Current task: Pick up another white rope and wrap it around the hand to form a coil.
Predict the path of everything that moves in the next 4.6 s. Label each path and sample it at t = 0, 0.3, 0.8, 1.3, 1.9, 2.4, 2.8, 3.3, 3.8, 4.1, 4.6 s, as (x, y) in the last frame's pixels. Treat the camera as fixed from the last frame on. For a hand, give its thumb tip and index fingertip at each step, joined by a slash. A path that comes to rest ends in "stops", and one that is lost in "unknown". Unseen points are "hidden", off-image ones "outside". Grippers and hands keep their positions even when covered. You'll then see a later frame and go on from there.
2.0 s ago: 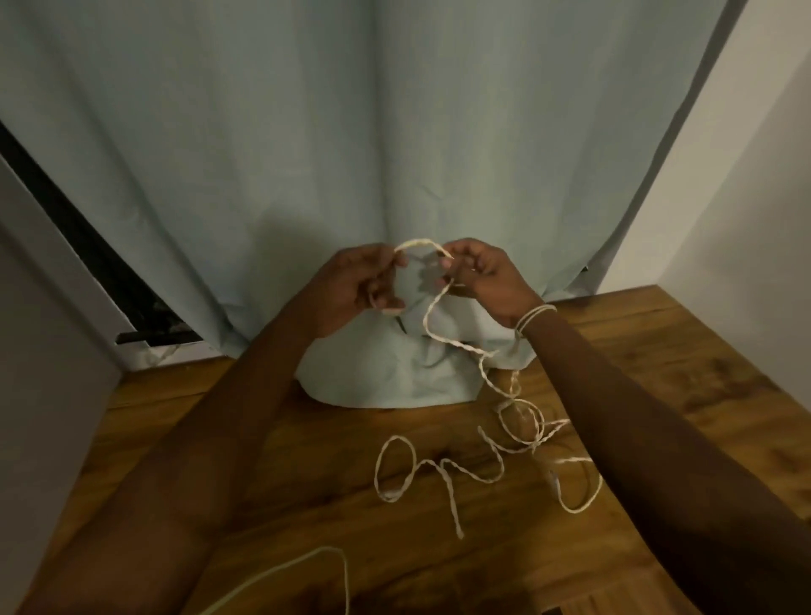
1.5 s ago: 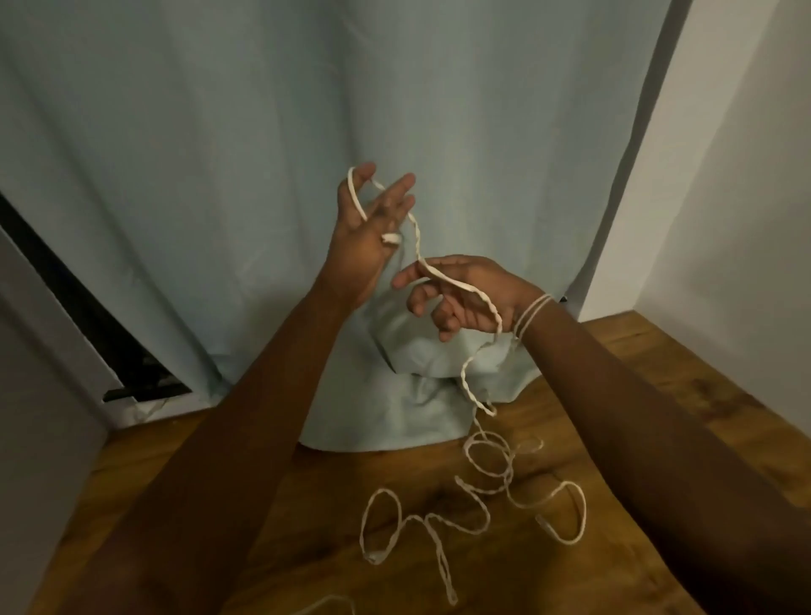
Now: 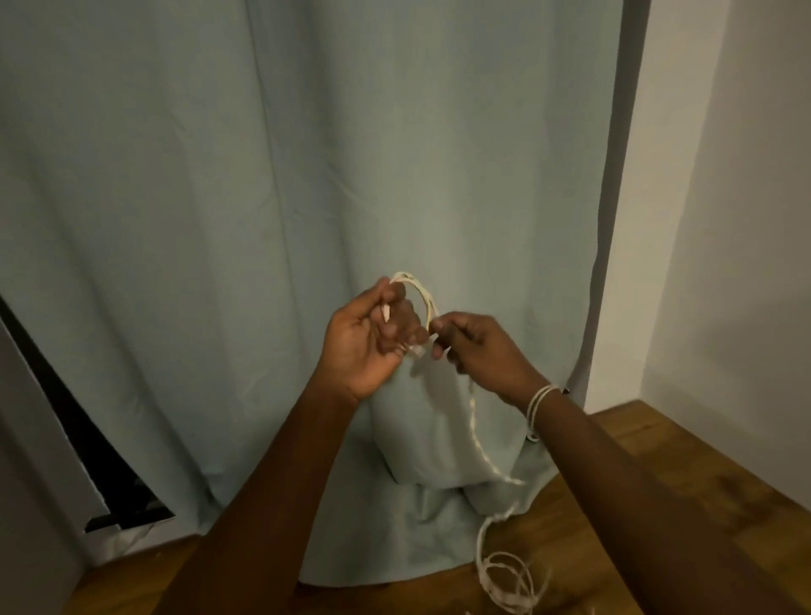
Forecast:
white twisted rope: (444, 355) (452, 399) (484, 318) (509, 351) (453, 339) (491, 350) (437, 357) (453, 365) (460, 385) stops
left hand: (394, 282)/(398, 305) (403, 289)/(422, 281) (435, 266)/(447, 295) (484, 333)/(482, 355) (436, 263)/(463, 281) (486, 337)/(493, 360) (420, 299)/(427, 313) (449, 315)/(474, 328) (464, 343)/(475, 365) (459, 345)/(468, 363) (453, 349)/(465, 366)
right hand: (436, 323)/(426, 340) (450, 423)/(429, 429) (471, 320)/(467, 331) (507, 352)/(507, 342) (457, 430)/(444, 429) (493, 334)/(493, 330) (447, 480)/(458, 497) (515, 483)/(501, 478) (542, 544)/(529, 523) (539, 542)/(530, 519) (568, 507)/(571, 505)

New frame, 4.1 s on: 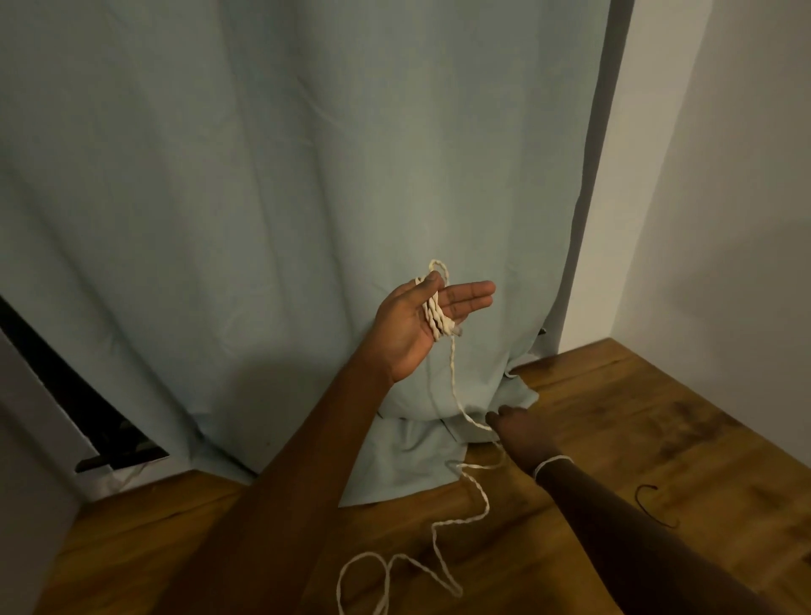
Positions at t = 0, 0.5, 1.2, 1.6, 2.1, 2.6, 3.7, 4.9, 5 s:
white twisted rope: (440, 317) (441, 320) (444, 320) (440, 326) (382, 276) (335, 304) (443, 325) stops
left hand: (442, 275)/(451, 293) (436, 279)/(448, 295) (440, 281)/(451, 297) (436, 290)/(448, 304) (361, 242)/(379, 234) (318, 268)/(323, 269) (434, 289)/(446, 317) (449, 297)/(444, 327) (449, 303)/(444, 331)
right hand: (513, 460)/(506, 442) (540, 430)/(544, 429) (527, 449)/(532, 447) (527, 443)/(526, 441) (508, 407)/(514, 419) (525, 356)/(506, 387) (529, 259)/(522, 265) (473, 290)/(442, 292) (472, 293)/(446, 294)

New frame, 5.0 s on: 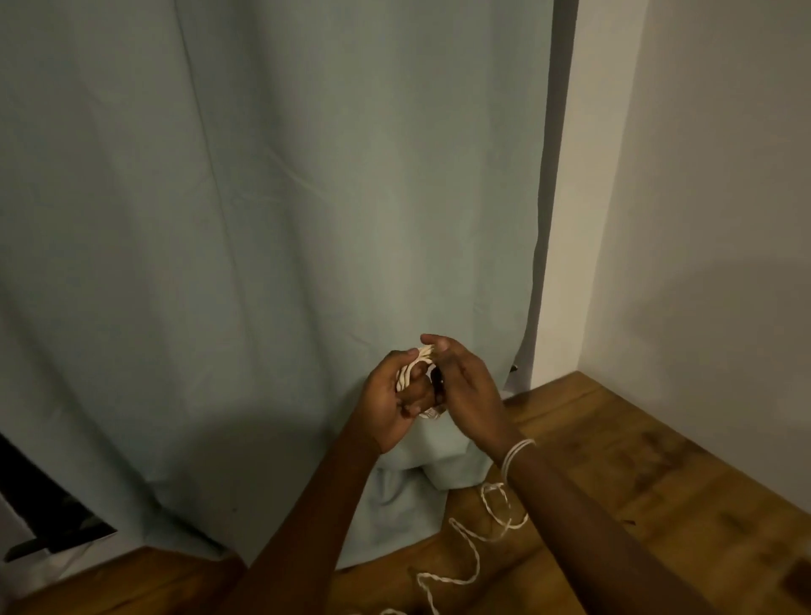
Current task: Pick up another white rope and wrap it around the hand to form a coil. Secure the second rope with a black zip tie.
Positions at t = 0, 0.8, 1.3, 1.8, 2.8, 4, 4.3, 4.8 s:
white twisted rope: (419, 380) (537, 445) (522, 446) (507, 435) (499, 406) (482, 405) stops
black zip tie: hidden hidden (618, 517) (535, 433) hidden (494, 410) (490, 397) (486, 382)
left hand: (420, 353)/(417, 383) (526, 413)/(539, 426) (515, 418)/(520, 437) (491, 407)/(503, 427) (477, 385)/(482, 386) (475, 386)/(472, 387) (480, 381)/(479, 383) (478, 379)/(480, 382)
right hand: (442, 343)/(418, 344) (560, 410)/(537, 420) (630, 528)/(633, 541) (534, 444)/(537, 458) (484, 409)/(480, 405) (507, 397)/(498, 396) (495, 395)/(490, 387) (493, 390)/(488, 379)

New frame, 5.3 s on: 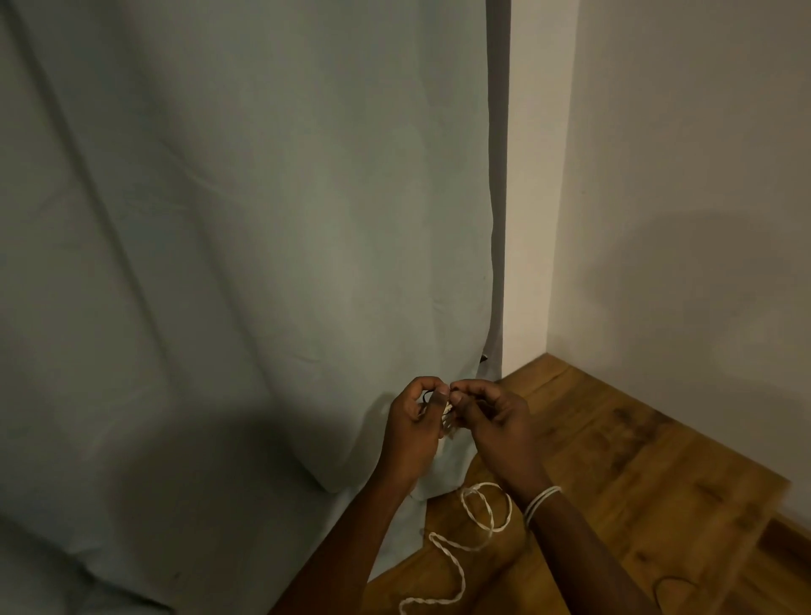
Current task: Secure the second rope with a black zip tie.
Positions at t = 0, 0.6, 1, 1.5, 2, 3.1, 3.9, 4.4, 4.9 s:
white twisted rope: (446, 415) (439, 430) (439, 432) (441, 437) (451, 439) (456, 439) (463, 448) (440, 415) (460, 423)
black zip tie: (449, 396) (445, 407) (443, 414) (448, 411) (456, 401) (465, 392) (473, 402) (458, 389) (459, 411)
left hand: (443, 385)/(445, 387) (438, 392)/(443, 401) (440, 390)/(443, 403) (445, 392)/(455, 393) (448, 394)/(461, 389) (454, 397)/(461, 400) (465, 410)/(462, 418) (448, 377)/(451, 373) (468, 408)/(463, 381)
right hand: (459, 393)/(451, 386) (452, 402)/(449, 392) (457, 395)/(450, 396) (455, 389)/(457, 400) (479, 356)/(462, 368) (485, 343)/(474, 355) (496, 349)/(487, 368) (470, 386)/(455, 405) (491, 366)/(478, 371)

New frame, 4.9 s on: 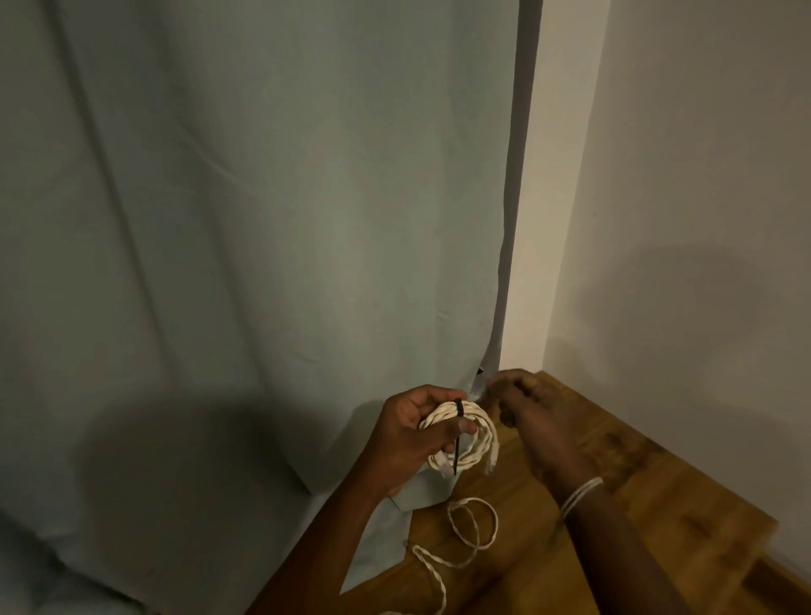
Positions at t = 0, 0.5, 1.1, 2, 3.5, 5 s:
white twisted rope: (459, 437) (465, 456) (474, 452) (449, 440) (454, 443) (463, 572)
black zip tie: (459, 425) (473, 431) (478, 423) (454, 407) (466, 404) (515, 484)
left hand: (468, 423)/(465, 395) (472, 434)/(480, 412) (477, 425)/(481, 410) (450, 416)/(451, 391) (463, 415)/(462, 386) (518, 500)/(506, 476)
right hand: (494, 381)/(481, 386) (479, 441)/(451, 421) (476, 434)/(449, 419) (473, 403)/(460, 397) (481, 398)/(479, 373) (523, 476)/(518, 470)

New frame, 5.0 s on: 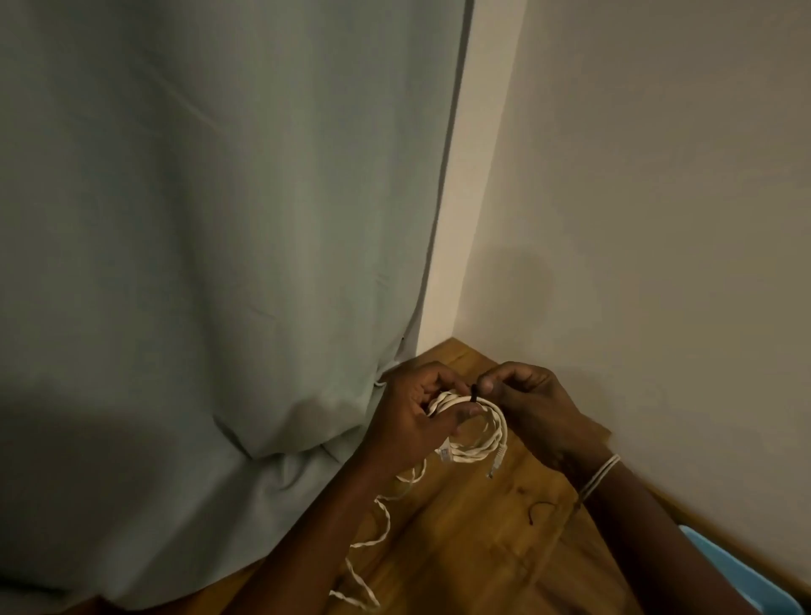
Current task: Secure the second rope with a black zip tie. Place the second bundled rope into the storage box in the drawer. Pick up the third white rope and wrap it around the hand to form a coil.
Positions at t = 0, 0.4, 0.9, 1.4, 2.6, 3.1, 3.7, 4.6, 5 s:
white twisted rope: (469, 429) (563, 439) (762, 516) outside outside hidden hidden hidden hidden
white twisted rope: (378, 526) (378, 526) (378, 526) (378, 526) (378, 526) (378, 526) (353, 552) (380, 438) (384, 408)
black zip tie: (474, 393) (546, 414) (719, 505) outside hidden hidden hidden hidden hidden
left hand: (476, 405)/(465, 390) (547, 421)/(540, 406) (714, 515)/(706, 505) outside (654, 525)/(655, 510) (297, 495)/(292, 494) outside (347, 362)/(348, 382) (354, 295)/(377, 296)
right hand: (485, 381)/(472, 386) (560, 415)/(548, 404) (729, 515)/(719, 497) outside (698, 539)/(696, 543) (375, 494)/(371, 495) (296, 603)/(297, 606) (343, 393)/(360, 375) (331, 373)/(320, 354)

